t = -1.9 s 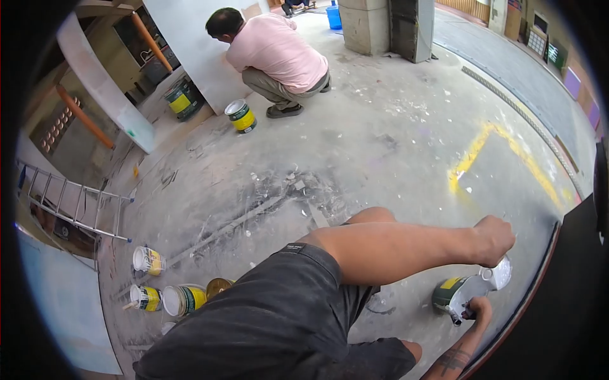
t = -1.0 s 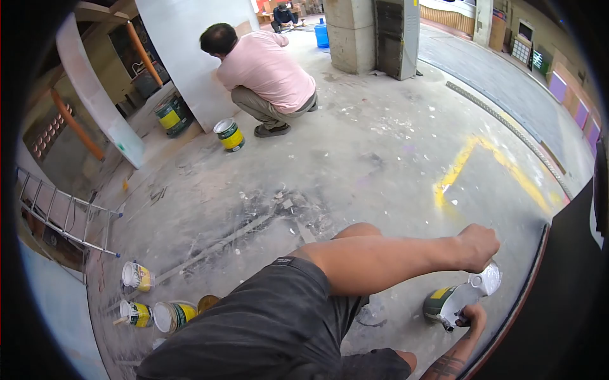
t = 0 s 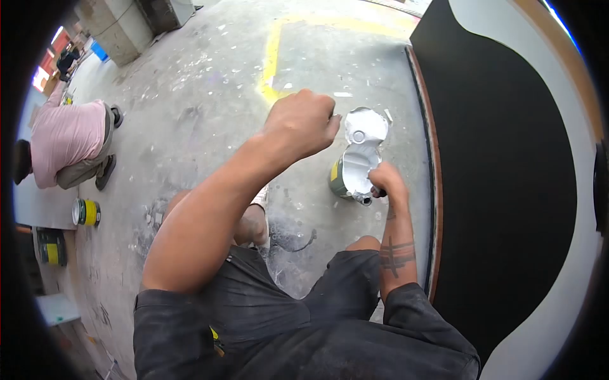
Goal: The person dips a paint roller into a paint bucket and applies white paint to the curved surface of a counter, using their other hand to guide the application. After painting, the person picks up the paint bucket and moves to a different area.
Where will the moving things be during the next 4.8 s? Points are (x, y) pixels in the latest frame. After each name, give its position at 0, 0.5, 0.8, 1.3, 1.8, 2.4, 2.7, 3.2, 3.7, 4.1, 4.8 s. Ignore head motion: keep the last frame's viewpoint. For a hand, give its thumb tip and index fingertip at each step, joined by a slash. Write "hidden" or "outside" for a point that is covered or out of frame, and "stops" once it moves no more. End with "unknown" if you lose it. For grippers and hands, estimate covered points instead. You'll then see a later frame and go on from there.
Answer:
small white paint roller with black handle: (371, 182) (374, 178) (384, 164) (386, 145) (384, 146) (382, 143) (382, 147) (382, 143) (382, 152) (382, 148) (383, 146)
right hand: (375, 178)/(371, 183) (380, 185)/(377, 193) (388, 192)/(386, 199) (383, 170)/(381, 170) (381, 171)/(381, 171) (381, 173)/(381, 174) (382, 176)/(380, 179) (382, 173)/(380, 175) (383, 180)/(381, 179) stops

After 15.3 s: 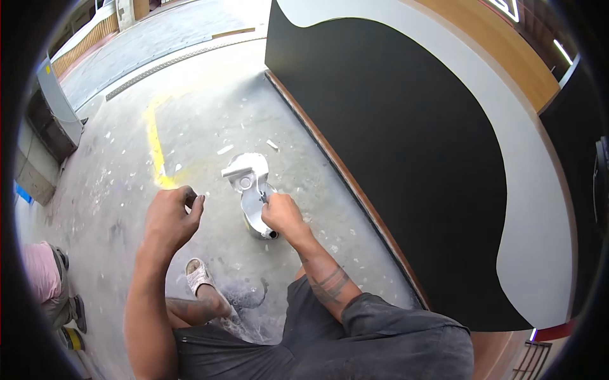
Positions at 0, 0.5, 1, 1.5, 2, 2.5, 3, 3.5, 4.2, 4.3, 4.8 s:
small white paint roller with black handle: (257, 179) (263, 180) (263, 178) (280, 171) (398, 223) (532, 201) (552, 254) (553, 257) (555, 230) (556, 231) (556, 249)
left hand: (200, 201)/(193, 206) (202, 202)/(195, 208) (202, 202)/(196, 208) (202, 183)/(197, 195) (285, 139)/(282, 177) (425, 120)/(455, 173) (468, 183)/(478, 227) (490, 195)/(492, 245) (494, 192)/(497, 245) (494, 196)/(497, 248) (489, 204)/(493, 249)
right hand: (270, 207)/(271, 209) (272, 209)/(274, 209) (273, 206)/(274, 206) (313, 237)/(315, 220) (401, 271)/(416, 260) (521, 275)/(534, 259) (536, 319)/(547, 303) (537, 314)/(547, 299) (540, 297)/(550, 282) (540, 301)/(550, 286) (539, 313)/(549, 299)

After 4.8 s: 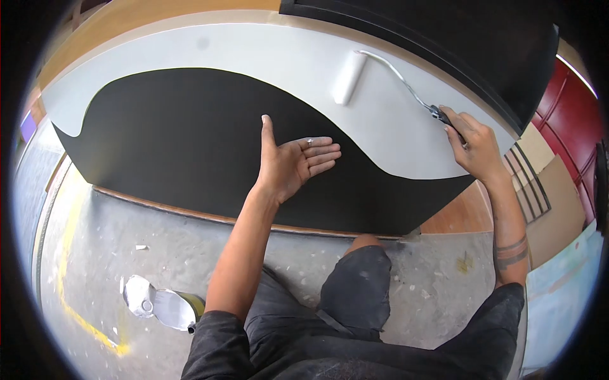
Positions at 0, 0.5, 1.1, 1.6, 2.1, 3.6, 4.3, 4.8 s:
small white paint roller with black handle: (391, 67) (421, 82) (374, 54) (356, 43) (340, 39) (338, 55) (365, 56) (400, 73)
left hand: (262, 118)/(328, 141) (269, 111)/(326, 137) (256, 117)/(320, 140) (247, 126)/(318, 146) (241, 141)/(319, 157) (235, 147)/(311, 141) (239, 138)/(306, 136) (245, 129)/(308, 133)
right hand: (449, 129)/(442, 108) (466, 137)/(461, 119) (440, 118)/(433, 96) (431, 119)/(425, 94) (427, 117)/(420, 93) (419, 133)/(414, 106) (433, 127)/(428, 106) (455, 138)/(451, 118)

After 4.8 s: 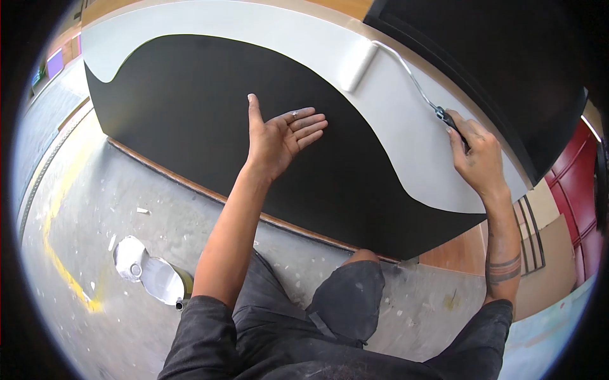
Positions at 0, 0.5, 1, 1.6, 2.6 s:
small white paint roller with black handle: (402, 63) (424, 76) (453, 94) (419, 89) (416, 100)
left hand: (251, 97)/(311, 113) (259, 92)/(311, 112) (261, 89)/(310, 111) (253, 88)/(306, 108) (278, 52)/(260, 27)
right hand: (453, 132)/(450, 111) (467, 137)/(464, 118) (486, 151)/(482, 134) (453, 147)/(450, 129) (450, 157)/(446, 137)

